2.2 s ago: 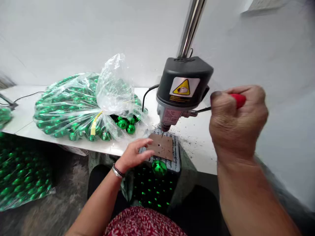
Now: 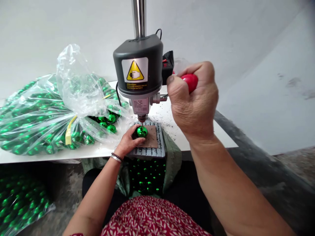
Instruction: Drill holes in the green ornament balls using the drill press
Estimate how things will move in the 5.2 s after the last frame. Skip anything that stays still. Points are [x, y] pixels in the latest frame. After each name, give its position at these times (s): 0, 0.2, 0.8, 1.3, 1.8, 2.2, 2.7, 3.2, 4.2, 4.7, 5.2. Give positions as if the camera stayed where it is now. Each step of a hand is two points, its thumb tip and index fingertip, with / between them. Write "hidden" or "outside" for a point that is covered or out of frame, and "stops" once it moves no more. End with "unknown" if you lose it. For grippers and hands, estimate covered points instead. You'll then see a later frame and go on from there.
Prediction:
drill press lever with red knob: [188, 83] [188, 83] [190, 84] [190, 94] [188, 103] [186, 111] [178, 127] [189, 67] [189, 64] [182, 56] [182, 56]
shiny green ornament ball: [142, 132] [141, 132] [143, 133] [143, 133] [142, 134] [142, 134] [140, 134] [134, 139] [173, 182] [173, 182] [152, 178]
shiny green ornament ball: [112, 129] [112, 129] [112, 129] [112, 129] [112, 129] [112, 129] [112, 129] [112, 129] [113, 131] [118, 139] [131, 143]
left hand: [144, 138]/[142, 126] [144, 135]/[141, 125] [148, 138]/[145, 126] [148, 139]/[145, 127] [148, 139]/[145, 127] [148, 139]/[145, 129] [148, 139]/[145, 127] [140, 139]/[140, 132] [114, 136]/[115, 127] [123, 144]/[118, 130] [128, 142]/[129, 135]
right hand: [172, 76]/[175, 80] [172, 77]/[176, 81] [169, 81]/[178, 82] [171, 89]/[179, 93] [165, 95]/[177, 101] [171, 103]/[175, 108] [168, 119]/[171, 122] [172, 59]/[178, 72] [169, 63]/[177, 66] [173, 170]/[180, 170] [154, 183]/[155, 169]

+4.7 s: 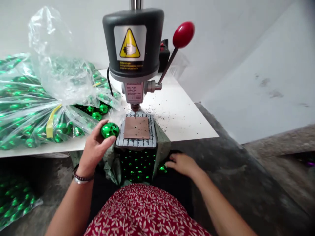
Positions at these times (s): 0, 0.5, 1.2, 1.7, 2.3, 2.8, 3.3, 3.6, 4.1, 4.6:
drill press lever with red knob: [183, 35] [183, 35] [183, 35] [183, 35] [183, 35] [183, 35] [183, 35] [183, 35] [180, 39] [183, 85]
shiny green ornament ball: [163, 169] [143, 167] hidden hidden hidden hidden hidden hidden hidden hidden
shiny green ornament ball: [110, 130] [122, 134] [132, 125] [133, 124] [132, 121] [135, 123] stops
left hand: [115, 135]/[109, 121] [120, 133]/[122, 127] [132, 131]/[133, 118] [133, 130]/[133, 114] [135, 124]/[132, 115] [138, 129]/[136, 117] [139, 131]/[137, 118] stops
right hand: [163, 159]/[169, 158] [145, 171]/[147, 158] [148, 141]/[145, 144] [140, 126]/[135, 121] [147, 124]/[142, 123] [155, 125]/[150, 125] [168, 95]/[164, 93] outside/[184, 30] [161, 1]/[170, 51] [168, 71]/[174, 86]

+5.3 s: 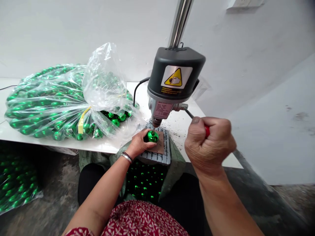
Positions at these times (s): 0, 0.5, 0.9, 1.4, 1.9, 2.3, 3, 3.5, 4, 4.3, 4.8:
drill press lever with red knob: [204, 130] [212, 123] [226, 80] [226, 81] [225, 81] [224, 80] [224, 82] [217, 115] [208, 127] [204, 132] [223, 77]
shiny green ornament ball: [152, 137] [152, 137] [150, 156] hidden hidden hidden hidden hidden hidden hidden hidden
shiny green ornament ball: hidden hidden hidden [113, 118] [145, 137] [150, 133] [157, 136] [156, 136] [154, 136] [153, 137] [152, 141]
left hand: [155, 144]/[155, 132] [155, 144]/[154, 133] [149, 165]/[151, 145] [119, 127]/[116, 121] [140, 137]/[141, 128] [147, 135]/[144, 126] [154, 143]/[155, 130] [154, 143]/[155, 131] [154, 143]/[154, 133] [155, 143]/[155, 133] [153, 148]/[153, 135]
right hand: [194, 118]/[195, 125] [199, 109]/[200, 116] [215, 70]/[212, 83] [215, 69]/[212, 83] [212, 70]/[216, 82] [210, 69]/[220, 81] [213, 72]/[220, 83] [205, 104]/[205, 109] [197, 118]/[199, 120] [192, 126]/[193, 127] [210, 67]/[212, 80]

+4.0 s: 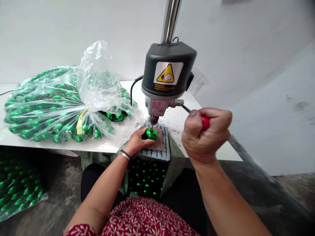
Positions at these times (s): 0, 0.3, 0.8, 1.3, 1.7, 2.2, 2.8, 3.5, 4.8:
drill press lever with red knob: [203, 123] [200, 128] [216, 71] [221, 71] [221, 71] [219, 72] [219, 71] [219, 72] [217, 96]
shiny green ornament ball: [151, 134] [150, 135] [149, 139] [156, 187] hidden hidden hidden hidden hidden
shiny green ornament ball: hidden hidden hidden hidden [122, 116] [144, 135] [147, 133] [149, 131] [151, 134]
left hand: [153, 141]/[153, 131] [154, 141]/[153, 131] [152, 146]/[152, 133] [122, 121]/[125, 117] [124, 120]/[124, 112] [149, 140]/[147, 129] [151, 137]/[149, 130] [152, 135]/[151, 128] [154, 141]/[153, 129]
right hand: [192, 114]/[194, 116] [188, 123]/[189, 123] [203, 62]/[205, 75] [207, 56]/[206, 77] [207, 57]/[208, 76] [206, 58]/[209, 75] [202, 63]/[210, 75] [203, 62]/[212, 73] [200, 86]/[204, 92]

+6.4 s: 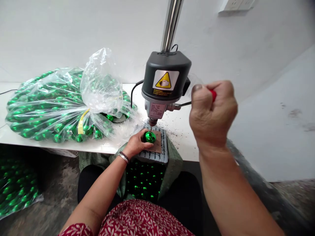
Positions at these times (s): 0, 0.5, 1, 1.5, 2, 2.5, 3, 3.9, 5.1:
drill press lever with red knob: [211, 95] [212, 91] [212, 92] [211, 94] [212, 95] [212, 94] [211, 68] [211, 69] [203, 121]
shiny green ornament ball: [150, 137] [148, 161] hidden hidden hidden hidden hidden hidden hidden
shiny green ornament ball: hidden hidden hidden [121, 121] [138, 135] [144, 133] [144, 130] [150, 136] [150, 137]
left hand: [153, 145]/[151, 134] [136, 143]/[142, 134] [114, 119]/[115, 113] [122, 126]/[120, 120] [139, 137]/[139, 134] [146, 137]/[143, 128] [147, 133]/[144, 125] [153, 142]/[152, 130] [153, 143]/[152, 131]
right hand: [196, 91]/[197, 99] [197, 81]/[200, 89] [198, 82]/[200, 90] [198, 85]/[200, 92] [199, 85]/[198, 92] [200, 81]/[202, 92] [196, 62]/[207, 74] [198, 63]/[207, 74] [192, 113]/[193, 116]

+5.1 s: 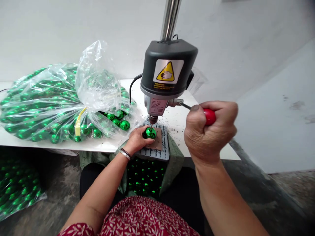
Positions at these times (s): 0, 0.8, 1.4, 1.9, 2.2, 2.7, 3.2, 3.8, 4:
drill press lever with red knob: [208, 117] [199, 129] [218, 77] stops
shiny green ornament ball: [150, 134] [150, 134] [149, 165] hidden hidden hidden hidden hidden hidden
shiny green ornament ball: [125, 125] [125, 125] [125, 125] [127, 125] [136, 134] [145, 135] [147, 132] stops
left hand: [153, 140]/[152, 128] [153, 140]/[152, 130] [138, 140]/[139, 131] [130, 129]/[126, 119] [139, 139]/[135, 125] [147, 140]/[147, 129] [149, 138]/[149, 130] [148, 133]/[149, 125] [148, 136]/[149, 126]
right hand: [196, 108]/[196, 111] [189, 119]/[190, 119] [202, 70]/[203, 79] [206, 69]/[206, 79] [204, 69]/[208, 79] [206, 68]/[209, 78] [203, 69]/[209, 77] stops

